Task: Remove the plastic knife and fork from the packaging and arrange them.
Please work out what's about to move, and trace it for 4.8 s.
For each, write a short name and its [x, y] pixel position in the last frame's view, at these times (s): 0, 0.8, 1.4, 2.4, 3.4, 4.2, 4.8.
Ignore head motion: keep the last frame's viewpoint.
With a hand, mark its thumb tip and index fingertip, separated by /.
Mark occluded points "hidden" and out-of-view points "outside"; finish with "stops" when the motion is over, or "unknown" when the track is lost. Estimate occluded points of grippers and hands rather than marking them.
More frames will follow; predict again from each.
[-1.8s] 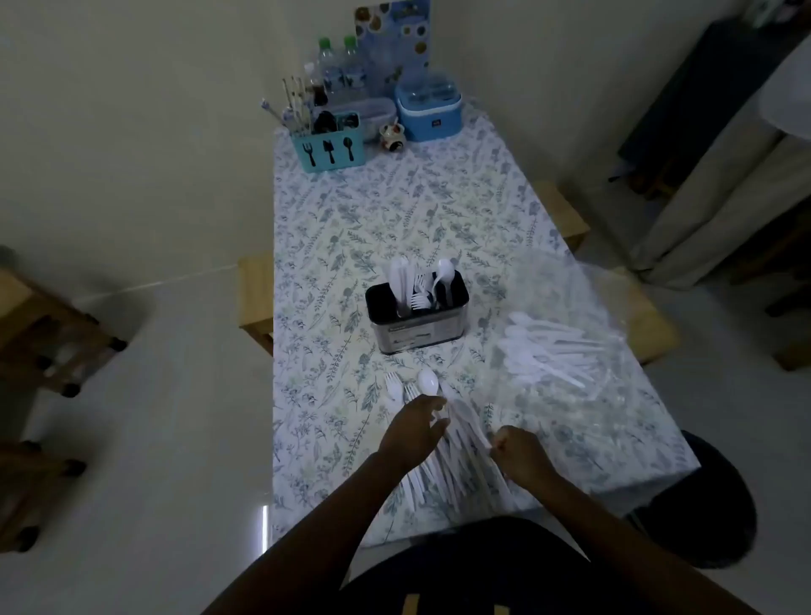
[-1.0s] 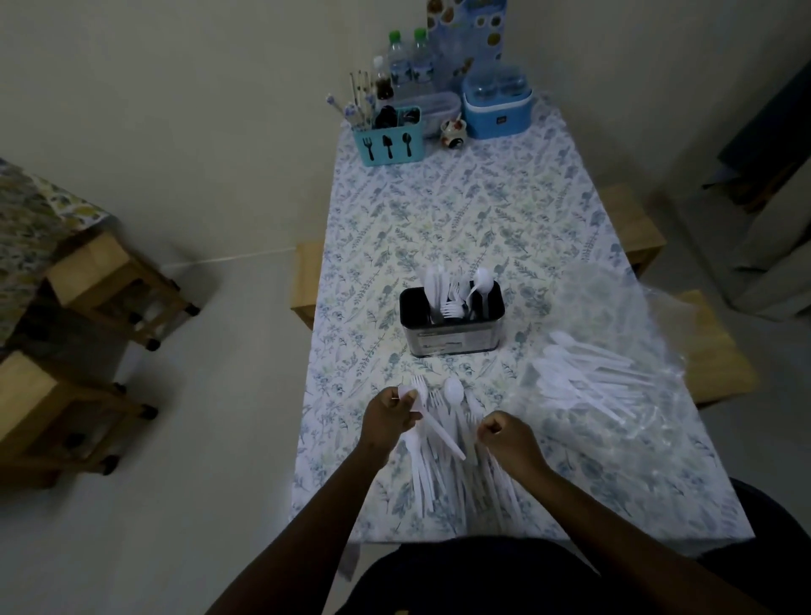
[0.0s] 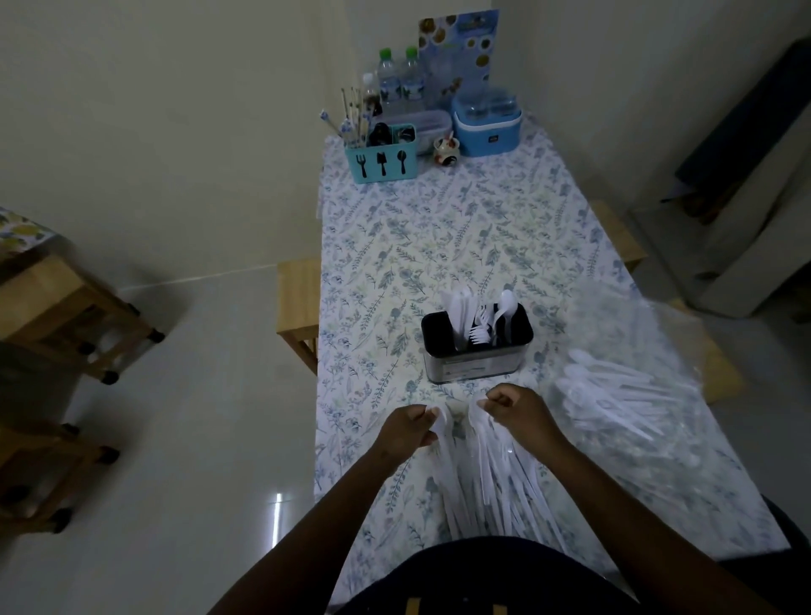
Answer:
bunch of white plastic spoons: [445, 444] [469, 452] [472, 443] [454, 424] [396, 455] [413, 478] [448, 462]
left hand: [437, 409]/[434, 428] [457, 420]/[461, 431] [455, 415]/[467, 420] [441, 399]/[450, 407] [375, 434]/[380, 431] [400, 436]/[402, 452] [437, 445]/[437, 437]
right hand: [479, 403]/[488, 410] [471, 407]/[478, 408] [467, 411]/[476, 404] [468, 457]/[459, 460] [461, 515]/[462, 476] [433, 492]/[431, 500] [461, 490]/[457, 500]

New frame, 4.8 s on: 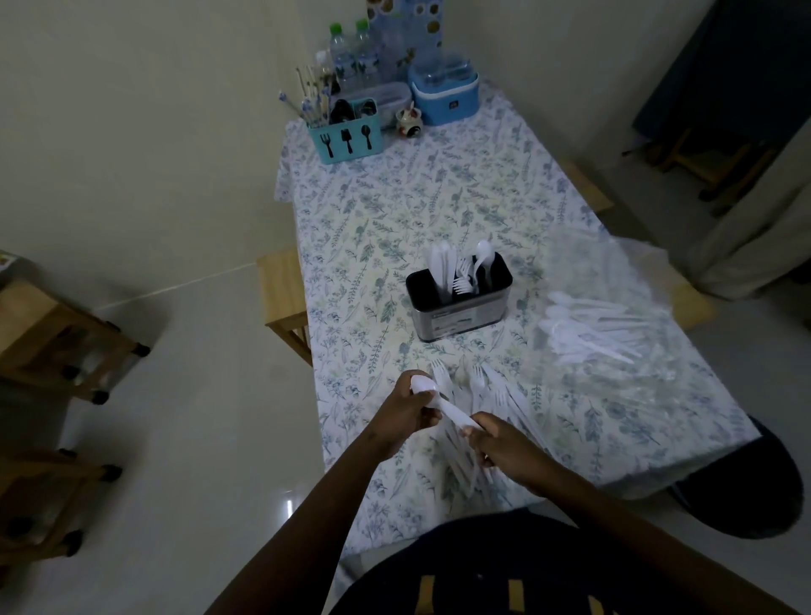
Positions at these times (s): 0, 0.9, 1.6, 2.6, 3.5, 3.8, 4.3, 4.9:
bunch of white plastic spoons: [447, 407] [501, 260] [495, 272] stops
bunch of white plastic forks: hidden hidden hidden [477, 404] [419, 407] [441, 403] [412, 403] [392, 421]
left hand: [435, 392]/[434, 385] [500, 232]/[486, 250] [490, 294]/[490, 277] [457, 392]/[457, 387] [399, 382]/[407, 378] [404, 375]/[420, 380] [382, 385]/[387, 378] [364, 405]/[370, 400]
right hand: [463, 427]/[459, 437] [552, 379]/[549, 375] [554, 398]/[552, 398] [488, 431]/[495, 434] [481, 421]/[485, 431] [469, 421]/[471, 428] [461, 433]/[469, 434] [456, 451]/[468, 453]

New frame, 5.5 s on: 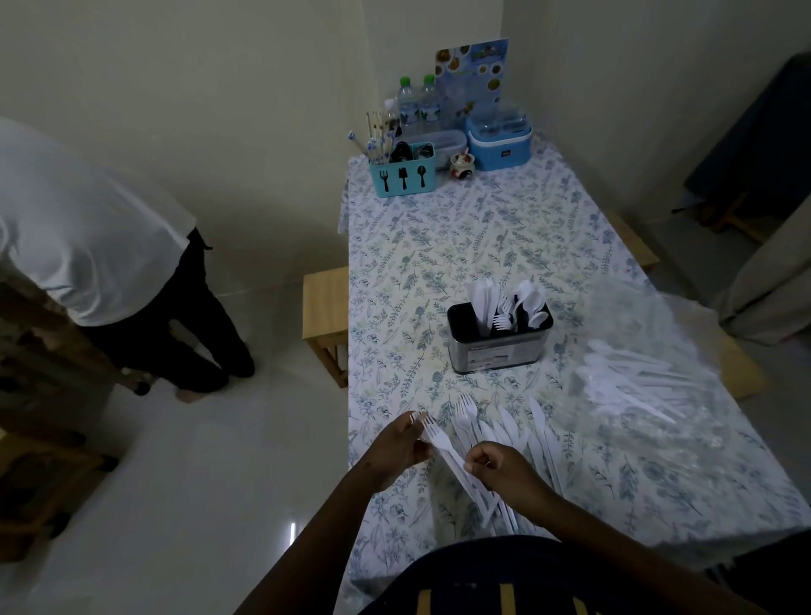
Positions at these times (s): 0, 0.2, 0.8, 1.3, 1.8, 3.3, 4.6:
bunch of white plastic forks: [451, 457] [449, 456] [422, 448] [426, 458] [434, 458] [405, 440] [447, 420]
left hand: [425, 416]/[433, 425] [416, 412]/[433, 421] [395, 417]/[400, 428] [409, 420]/[412, 437] [428, 424]/[428, 434] [393, 412]/[394, 425] [436, 389]/[444, 408]
right hand: [465, 464]/[467, 469] [464, 460]/[466, 466] [464, 495]/[480, 487] [457, 469]/[461, 468] [447, 465]/[451, 465] [456, 419]/[470, 419] [476, 422]/[474, 418]

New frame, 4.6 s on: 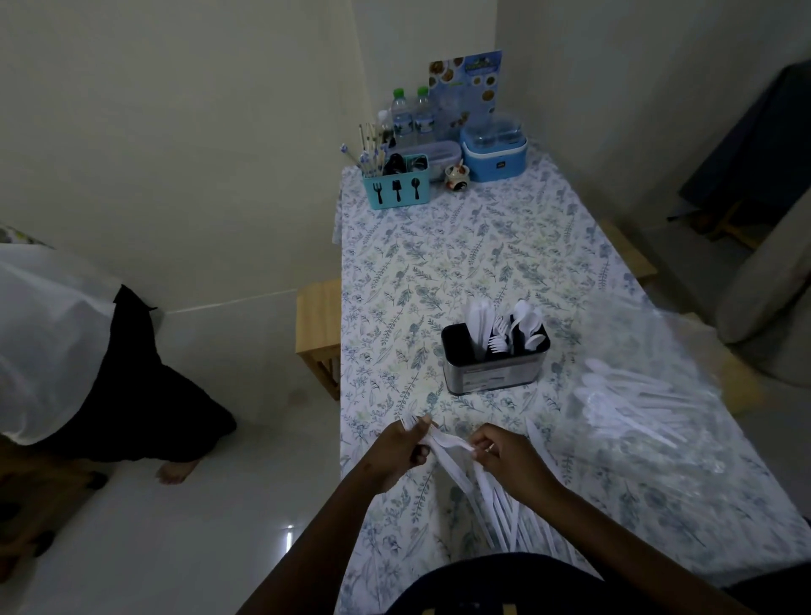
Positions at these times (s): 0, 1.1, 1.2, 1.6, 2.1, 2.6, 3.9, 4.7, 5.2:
bunch of white plastic forks: [441, 448] [494, 430] [488, 419] [500, 413] [492, 373] [494, 335] [503, 330] stops
bunch of white plastic knives: hidden [508, 497] [508, 497] [508, 497] [508, 497] [508, 497] [508, 497] [510, 481] [501, 462]
left hand: [429, 416]/[438, 436] [497, 409]/[497, 418] [491, 398]/[489, 407] [509, 393]/[505, 404] [488, 357]/[489, 365] [503, 316]/[493, 328] [491, 441]/[490, 432] [465, 468]/[463, 467] [472, 441]/[470, 443]
right hand: [471, 450]/[469, 446] [505, 460]/[505, 456] [518, 434]/[514, 436] [545, 431]/[534, 425] [562, 425]/[553, 408] [567, 429]/[564, 415] [558, 508]/[570, 502] [528, 508]/[529, 489] [505, 486]/[508, 472]

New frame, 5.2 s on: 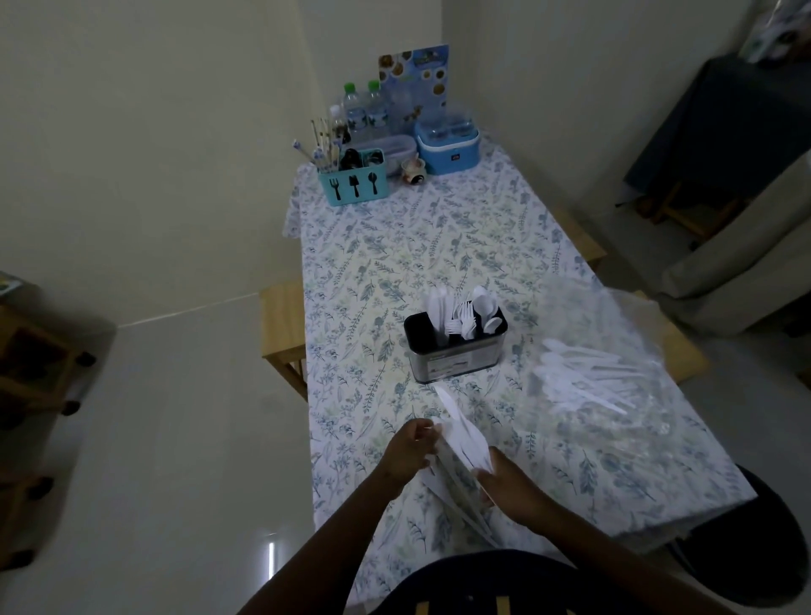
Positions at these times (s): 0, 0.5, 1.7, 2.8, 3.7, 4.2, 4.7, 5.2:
bunch of white plastic knives: [469, 444] [452, 436] [446, 430] [379, 466] [403, 446] [421, 431] [430, 424] [446, 425]
left hand: [439, 426]/[438, 429] [461, 420]/[459, 430] [447, 412]/[453, 419] [371, 441]/[379, 453] [421, 427]/[423, 432] [415, 397]/[425, 401] [423, 388]/[422, 395] [454, 406]/[459, 411]
right hand: [472, 466]/[475, 452] [455, 454]/[451, 445] [479, 434]/[470, 436] [463, 489]/[457, 475] [428, 456]/[424, 464] [463, 435]/[442, 449] [462, 435]/[445, 452] [476, 437]/[458, 444]

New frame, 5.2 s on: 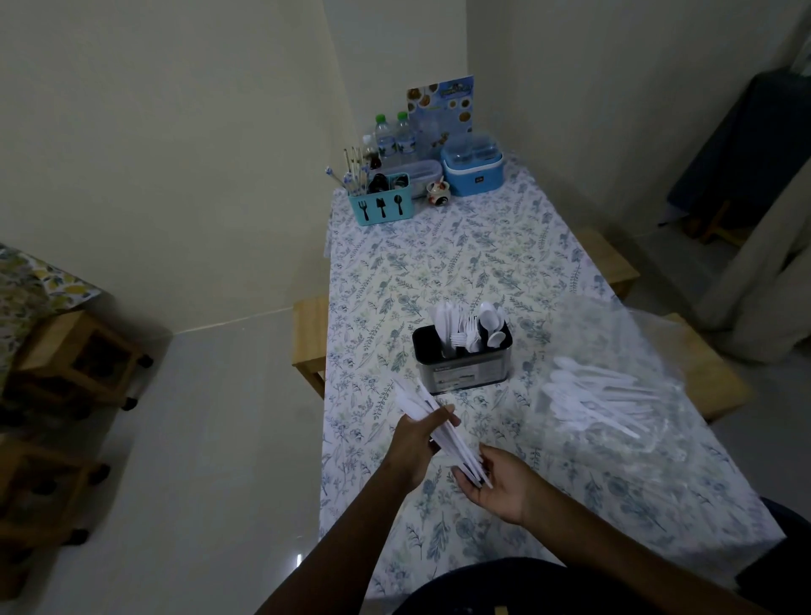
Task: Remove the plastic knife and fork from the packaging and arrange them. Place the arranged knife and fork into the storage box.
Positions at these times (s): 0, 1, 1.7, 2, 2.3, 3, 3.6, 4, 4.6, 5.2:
bunch of white plastic knives: [444, 432] [438, 389] [426, 314] [425, 314] [434, 329] [440, 338] stops
clear plastic bag of cutlery: [604, 397] [604, 397] [604, 397] [604, 397] [604, 397] [604, 397] [604, 397] [608, 396] [589, 409] [598, 395]
left hand: [450, 413]/[455, 419] [440, 381]/[439, 379] [429, 306]/[428, 309] [435, 312]/[431, 317] [447, 337]/[440, 339] [437, 380]/[429, 357] [543, 457]/[540, 451] [572, 463]/[575, 463] [531, 450]/[541, 450] [541, 439]/[546, 440]
right hand: [473, 447]/[456, 452] [481, 410]/[468, 423] [490, 411]/[479, 423] [488, 409]/[476, 422] [489, 413]/[477, 423] [520, 423]/[515, 425] [607, 472]/[601, 454] [616, 471]/[603, 462] [667, 420]/[668, 393] [694, 319]/[691, 328]

